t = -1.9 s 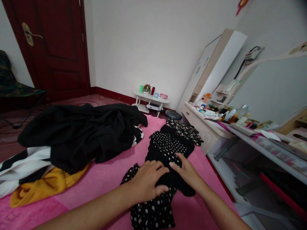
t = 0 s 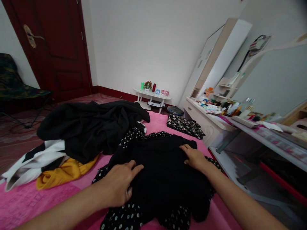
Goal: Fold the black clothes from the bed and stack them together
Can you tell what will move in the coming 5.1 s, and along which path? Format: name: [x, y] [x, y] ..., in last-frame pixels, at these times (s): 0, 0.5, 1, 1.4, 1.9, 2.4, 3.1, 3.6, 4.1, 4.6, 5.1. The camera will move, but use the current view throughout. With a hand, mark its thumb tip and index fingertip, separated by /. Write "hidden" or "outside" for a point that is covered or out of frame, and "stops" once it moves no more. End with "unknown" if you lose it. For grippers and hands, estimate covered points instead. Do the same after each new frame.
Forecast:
black polka-dot dress: [161, 176] [160, 134] [150, 169] [149, 162] [151, 172] [143, 140] [102, 122] [91, 122] [65, 129] [67, 124] [65, 129]
left hand: [128, 188]/[144, 166] [125, 124]/[131, 120] [97, 175]/[109, 173] [125, 177]/[134, 148] [122, 186]/[132, 163] [91, 161]/[104, 144] [77, 134]/[86, 123] [124, 134]/[130, 126] [114, 103]/[111, 102] [125, 104]/[126, 96] [157, 140]/[157, 134]
right hand: [190, 160]/[182, 149] [207, 123]/[212, 124] [205, 168]/[209, 166] [174, 167]/[170, 141] [178, 179]/[166, 156] unknown

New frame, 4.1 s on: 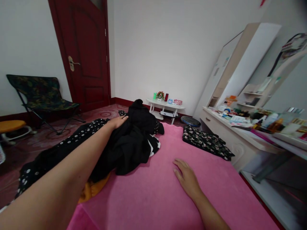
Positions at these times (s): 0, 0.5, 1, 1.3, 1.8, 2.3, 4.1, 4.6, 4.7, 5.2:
black floral garment: [206, 141] [206, 141] [206, 141] [206, 141] [203, 139] [212, 142] [181, 205] [185, 206] [187, 216] outside
left hand: [128, 116]/[125, 115] [139, 118]/[140, 110] [173, 158]/[172, 151] [173, 158]/[173, 152] [174, 158]/[172, 152] [166, 147]/[167, 144] [143, 168]/[144, 163] [145, 216]/[162, 179] [145, 227]/[165, 192] outside
right hand: [176, 168]/[173, 162] [176, 168]/[173, 162] [177, 168]/[174, 162] [187, 155]/[184, 153] [209, 149]/[212, 147] [195, 152]/[190, 153] unknown

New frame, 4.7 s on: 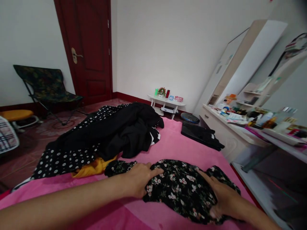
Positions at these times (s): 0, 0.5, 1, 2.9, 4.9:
black floral garment: [180, 188] [178, 196] [120, 110] [104, 132] [104, 132]
black short-sleeved top: [201, 135] [201, 135] [201, 135] hidden [192, 158]
left hand: [147, 193]/[163, 170] [138, 214]/[151, 197] [108, 128]/[119, 118] [168, 143]/[168, 143] unknown
right hand: [215, 209]/[200, 172] [215, 176]/[204, 168] [156, 125]/[154, 115] unknown

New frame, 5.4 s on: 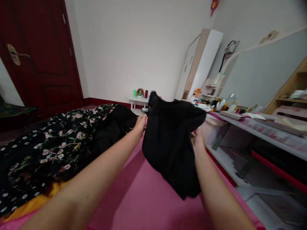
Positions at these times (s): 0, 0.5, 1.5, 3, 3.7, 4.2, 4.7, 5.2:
black short-sleeved top: [172, 141] [168, 150] [160, 145] [162, 140] [167, 151] [167, 146] [168, 152] [161, 182]
right hand: [188, 125]/[185, 126] [182, 140]/[181, 140] [184, 145]/[185, 138] [167, 162]/[171, 153] [193, 145]/[190, 141] [183, 151]/[186, 149] [205, 172]/[195, 161] [243, 223]/[225, 218]

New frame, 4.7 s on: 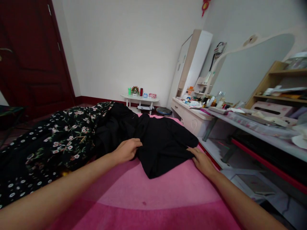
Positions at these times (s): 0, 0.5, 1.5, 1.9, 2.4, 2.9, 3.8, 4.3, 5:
black short-sleeved top: [164, 144] [158, 168] [161, 163] [161, 163] [161, 161] [161, 163] [160, 169] stops
left hand: [135, 149]/[142, 152] [107, 172]/[115, 179] [154, 127]/[153, 125] [148, 125]/[147, 124] [149, 122]/[148, 122] [154, 124]/[155, 123] [163, 137]/[160, 132] [155, 142]/[152, 136] [153, 145]/[151, 139]
right hand: [194, 157]/[187, 149] [220, 187]/[207, 186] [162, 129]/[163, 126] [171, 127]/[175, 126] [173, 126]/[172, 124] [174, 127]/[173, 126] [168, 132]/[171, 130] [166, 140]/[170, 136] [159, 142]/[159, 138]

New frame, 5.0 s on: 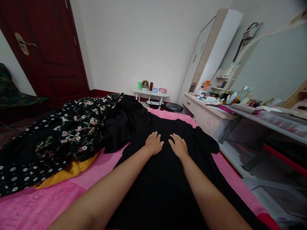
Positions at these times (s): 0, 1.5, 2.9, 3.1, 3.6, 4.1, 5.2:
black short-sleeved top: [166, 169] [158, 166] [160, 168] [159, 168] [161, 170] [170, 167] [174, 158]
left hand: [163, 142]/[161, 135] [139, 114]/[137, 116] [149, 95]/[149, 95] [168, 108]/[171, 107] [132, 155]/[131, 147] [126, 169]/[120, 169] [155, 182]/[157, 176]

